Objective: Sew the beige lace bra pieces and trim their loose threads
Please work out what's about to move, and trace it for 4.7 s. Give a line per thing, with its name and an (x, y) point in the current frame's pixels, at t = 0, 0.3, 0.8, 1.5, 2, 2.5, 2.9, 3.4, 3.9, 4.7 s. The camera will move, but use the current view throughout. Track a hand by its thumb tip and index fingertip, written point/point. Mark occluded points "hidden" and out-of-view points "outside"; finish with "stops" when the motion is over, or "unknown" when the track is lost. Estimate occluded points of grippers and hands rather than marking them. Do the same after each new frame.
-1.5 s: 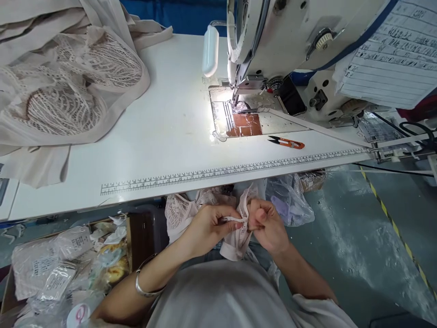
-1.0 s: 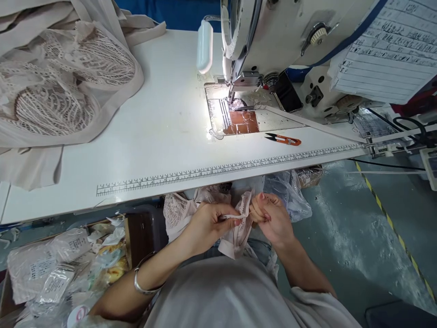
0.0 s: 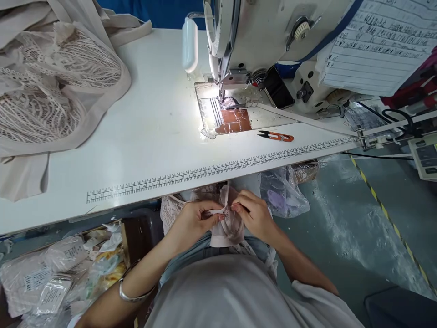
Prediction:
beige lace bra: (213, 208) (214, 207) (215, 206) (213, 207) (210, 201) (210, 200) (210, 201) (213, 199) (213, 198) (212, 210)
wooden-handled awl: hidden hidden hidden hidden hidden (246, 213) (246, 211) hidden hidden (287, 172)
left hand: (226, 214)/(227, 215) (228, 217)/(231, 218) (229, 218)/(227, 224) (226, 217)/(223, 222) (218, 221)/(219, 234) (219, 222)/(218, 236) (219, 221)/(219, 236) (226, 219)/(227, 224) (231, 219)/(232, 224) (225, 217)/(214, 227)
right hand: (233, 202)/(235, 213) (240, 205)/(241, 221) (228, 218)/(234, 227) (235, 200)/(235, 210) (248, 211)/(229, 200) (241, 211)/(227, 203) (242, 210)/(226, 202) (253, 207)/(242, 206) (246, 210)/(248, 224) (284, 173)/(292, 189)

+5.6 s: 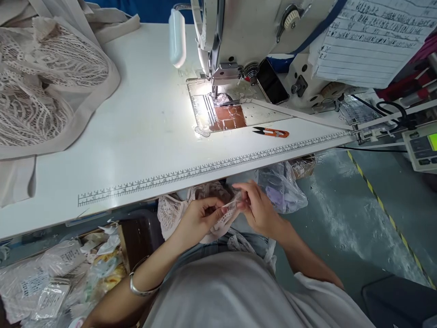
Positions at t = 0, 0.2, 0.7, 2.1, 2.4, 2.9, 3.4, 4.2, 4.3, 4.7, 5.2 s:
beige lace bra: (207, 205) (206, 205) (206, 205) (210, 211) (210, 211) (212, 211) (212, 213) (211, 213) (211, 213) (211, 213) (212, 217)
left hand: (230, 206)/(226, 218) (227, 205)/(224, 216) (227, 204)/(228, 211) (224, 209)/(221, 219) (228, 209)/(221, 220) (229, 205)/(229, 216) (232, 205)/(225, 215) (224, 201)/(227, 204) (225, 201)/(227, 203) (230, 206)/(233, 208) (225, 205)/(216, 220)
right hand: (237, 201)/(230, 190) (241, 202)/(223, 193) (239, 201)/(223, 193) (234, 190)/(231, 199) (233, 192)/(242, 202) (235, 199)/(245, 213) (249, 189)/(237, 182) (241, 200)/(221, 191) (240, 199)/(222, 192) (234, 206)/(219, 190) (274, 172)/(269, 188)

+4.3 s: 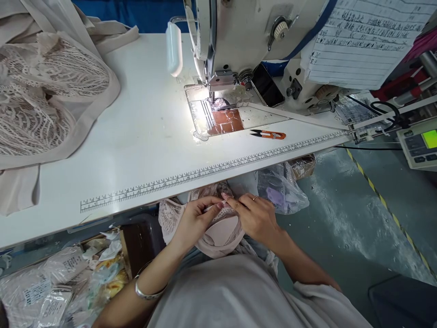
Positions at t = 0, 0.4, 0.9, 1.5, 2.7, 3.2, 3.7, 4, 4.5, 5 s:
wooden-handled awl: hidden hidden hidden hidden hidden hidden hidden hidden (237, 200) (258, 182)
left hand: (224, 204)/(227, 206) (229, 209)/(233, 211) (224, 208)/(216, 223) (230, 207)/(231, 219) (225, 200)/(227, 204) (227, 203)/(229, 207) (238, 209)/(237, 223) (226, 205)/(223, 221) (228, 206)/(227, 217) (221, 206)/(220, 220)
right hand: (240, 202)/(221, 194) (233, 208)/(218, 193) (271, 174)/(267, 190) (244, 203)/(241, 216) (239, 201)/(221, 191) (236, 205)/(219, 192) (247, 192)/(243, 210) (267, 173)/(263, 189) (241, 193)/(245, 199) (257, 182)/(256, 189)

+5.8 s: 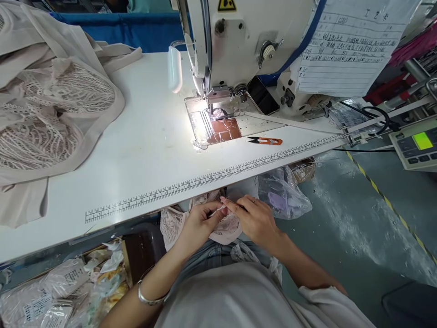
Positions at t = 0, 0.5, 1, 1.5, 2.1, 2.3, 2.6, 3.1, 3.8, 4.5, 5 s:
left hand: (230, 209)/(233, 213) (230, 210)/(232, 216) (230, 214)/(229, 218) (229, 211)/(229, 217) (231, 211)/(230, 218) (234, 214)/(232, 225) (237, 215)/(226, 230) (233, 217)/(224, 232) (225, 212)/(218, 226) (215, 211)/(222, 214) (216, 214)/(216, 228)
right hand: (238, 205)/(220, 196) (236, 207)/(221, 199) (236, 209)/(220, 202) (236, 208)/(220, 201) (234, 210)/(219, 202) (233, 209)/(219, 200) (246, 199)/(236, 204) (247, 192)/(261, 210) (242, 198)/(246, 212) (243, 199)/(230, 189) (228, 211)/(223, 212)

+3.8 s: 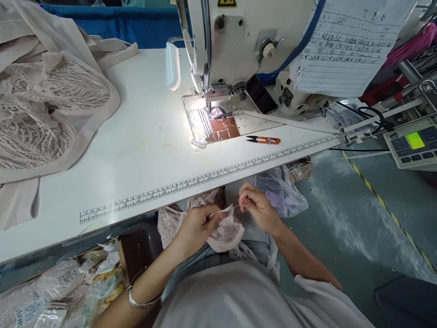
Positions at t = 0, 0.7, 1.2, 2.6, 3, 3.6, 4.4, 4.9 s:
beige lace bra: (206, 217) (206, 217) (206, 217) (217, 217) (215, 206) stops
wooden-handled awl: (238, 207) hidden hidden (284, 211) (292, 216) (249, 216) (239, 215) (252, 208)
narrow beige fabric strip: hidden hidden hidden hidden hidden (210, 224) (205, 212) hidden
left hand: (224, 211)/(217, 226) (214, 210)/(221, 213) (214, 214)/(215, 227) unknown
right hand: (241, 197)/(245, 211) (242, 198)/(229, 188) (227, 210)/(222, 211) (270, 212)/(282, 221) (304, 209)/(293, 224) (261, 190)/(229, 187) (246, 195)/(218, 194) (253, 198)/(235, 198)

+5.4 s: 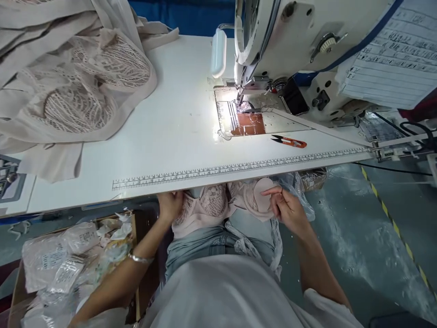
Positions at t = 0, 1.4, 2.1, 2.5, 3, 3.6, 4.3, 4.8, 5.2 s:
beige lace bra: hidden (200, 172) (221, 173) (209, 170) (210, 168) (211, 167) (211, 166) (208, 167) (213, 174)
orange thread snips: (290, 141) (290, 141) (290, 141) (290, 141) (290, 141) (290, 141) (305, 132) (317, 134) (317, 134)
right hand: (276, 190)/(264, 194) (270, 137)/(266, 133) (231, 177)/(242, 188) (274, 115)/(282, 107) (269, 111)/(278, 94) (277, 99)/(294, 87) (306, 139)/(303, 133) (220, 176)/(229, 179) (241, 170)/(247, 179)

